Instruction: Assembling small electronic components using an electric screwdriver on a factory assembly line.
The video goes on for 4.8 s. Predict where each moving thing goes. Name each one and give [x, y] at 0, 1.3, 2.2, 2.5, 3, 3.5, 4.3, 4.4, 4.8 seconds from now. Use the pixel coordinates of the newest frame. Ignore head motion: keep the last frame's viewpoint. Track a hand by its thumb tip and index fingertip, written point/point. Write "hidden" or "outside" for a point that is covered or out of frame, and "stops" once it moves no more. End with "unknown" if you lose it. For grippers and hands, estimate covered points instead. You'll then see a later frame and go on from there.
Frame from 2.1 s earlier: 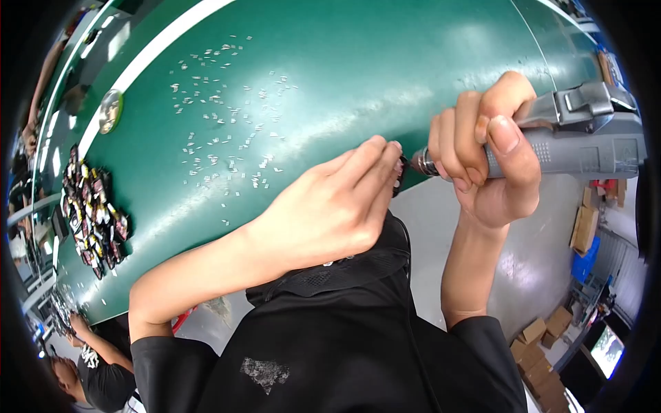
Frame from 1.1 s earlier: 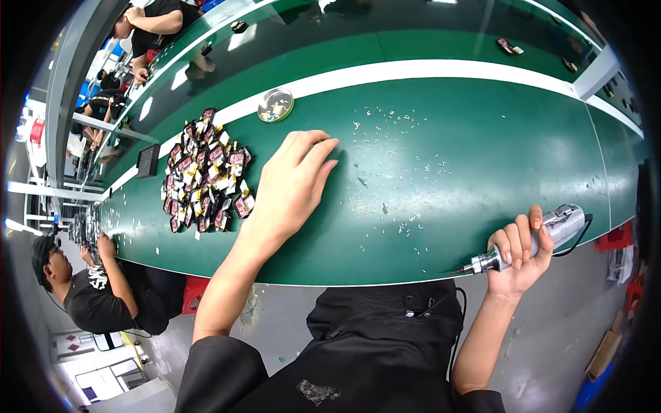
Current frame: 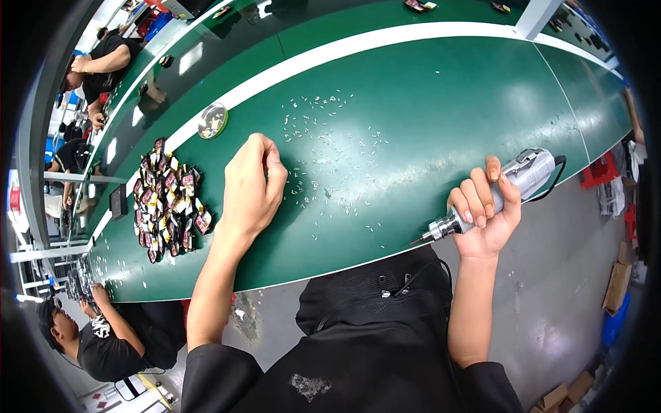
grey electric screwdriver: [496, 196] [499, 239] [508, 193] [509, 189] [515, 198] [500, 236] [548, 235] [552, 225] [541, 193]
small black electronic module: [417, 5] [417, 5] [417, 5] [378, 1] [489, 113] [474, 173] [463, 211] [462, 212] [457, 214]
tiny silver screw: hidden [392, 258] [409, 220] [417, 221] [431, 240] [413, 282] [459, 254] [472, 232] [465, 205]
left hand: [276, 154]/[273, 156] [385, 255]/[388, 257] [328, 71]/[326, 71] [375, 25]/[360, 6] [420, 142]/[439, 116] [435, 181]/[442, 169] [427, 230]/[449, 206] [425, 230]/[446, 208] [418, 229]/[440, 209]
right hand: [507, 176]/[499, 178] [545, 217]/[532, 204] [514, 178]/[507, 178] [507, 175]/[502, 177] [510, 191]/[504, 193] [491, 231]/[483, 233] [560, 231]/[548, 226] [585, 213]/[569, 204] [565, 176]/[547, 170]

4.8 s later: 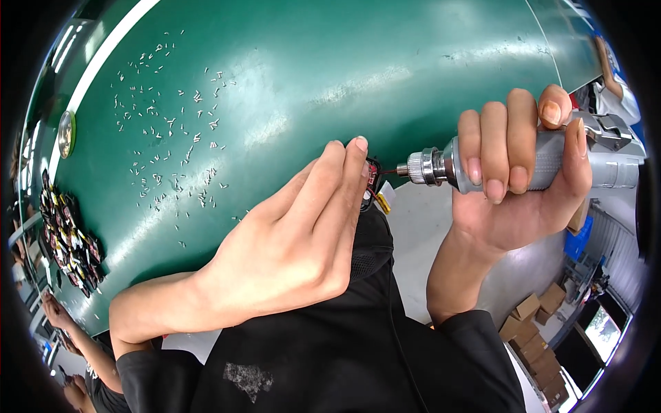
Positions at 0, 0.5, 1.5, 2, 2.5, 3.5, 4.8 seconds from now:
grey electric screwdriver: [537, 160] [519, 179] [463, 122] [445, 135] [443, 129] [478, 282] [466, 135]
tiny silver screw: hidden hidden hidden hidden hidden [272, 275] [295, 207]
left hand: [315, 202]/[343, 168] [322, 200]/[348, 169] [58, 246]/[43, 241] [119, 99]/[114, 81] [112, 94]/[108, 87] [258, 276]/[269, 271] outside
right hand: [582, 138]/[559, 125] [579, 151]/[536, 154] [468, 91]/[456, 96] [456, 100]/[443, 105] [448, 100]/[432, 106] [580, 266]/[570, 251] [457, 117]/[444, 119]

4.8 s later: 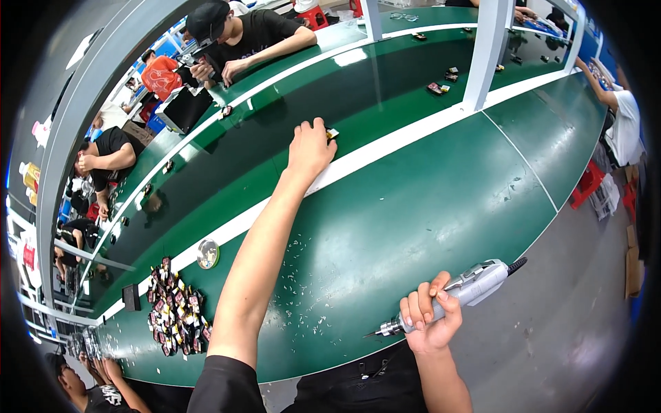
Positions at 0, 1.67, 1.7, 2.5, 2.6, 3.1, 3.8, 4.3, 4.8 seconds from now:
grey electric screwdriver: [449, 298] [473, 335] [474, 334] [436, 323] [433, 325] [446, 329] [438, 302] [443, 304] [443, 302]
small black electronic module: [327, 135] [393, 331] [393, 331] [395, 329] [397, 329] [355, 353] hidden hidden hidden
tiny silver screw: [367, 336] [395, 352] [398, 348] hidden hidden hidden hidden hidden hidden
left hand: [330, 141]/[321, 126] [373, 342]/[388, 323] [372, 341]/[388, 322] [375, 340]/[390, 323] [377, 340]/[392, 322] [341, 358]/[348, 339] [252, 289]/[249, 273] [260, 266]/[265, 257] [267, 262]/[265, 255]
right hand: [444, 291]/[438, 293] [473, 325]/[461, 325] [481, 320]/[468, 320] [444, 309]/[431, 316] [432, 316]/[425, 321] [449, 334]/[451, 327] [446, 284]/[441, 287] stops

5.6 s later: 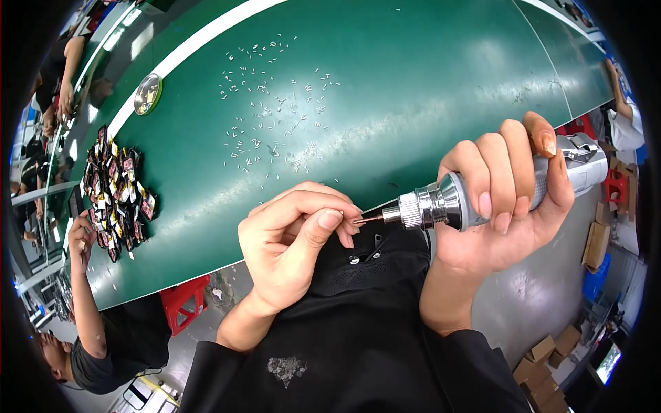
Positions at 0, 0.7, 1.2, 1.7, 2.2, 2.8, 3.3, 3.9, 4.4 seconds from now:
grey electric screwdriver: [511, 186] [514, 199] [514, 161] [488, 148] [497, 152] [481, 191] [483, 186] [533, 135] [529, 123]
small black electronic module: outside outside outside outside outside [479, 83] [486, 112] [455, 107] [456, 109]
tiny silver screw: [352, 221] [366, 213] [385, 180] [378, 171] [389, 190] [383, 241] [388, 229] [439, 139] hidden
left hand: [335, 208]/[348, 208] [361, 211]/[365, 209] [301, 147]/[311, 136] outside [376, 22]/outside [391, 125]/[410, 108] [395, 173]/[412, 147] [386, 176]/[406, 153] [388, 179]/[408, 156]
right hand: [563, 157]/[548, 149] [563, 182]/[548, 170] [535, 137]/[528, 133] [485, 131]/[478, 132] [487, 140]/[479, 142] [466, 186]/[458, 187] [468, 179]/[460, 175] [563, 123]/[545, 110] [542, 106]/[519, 116]

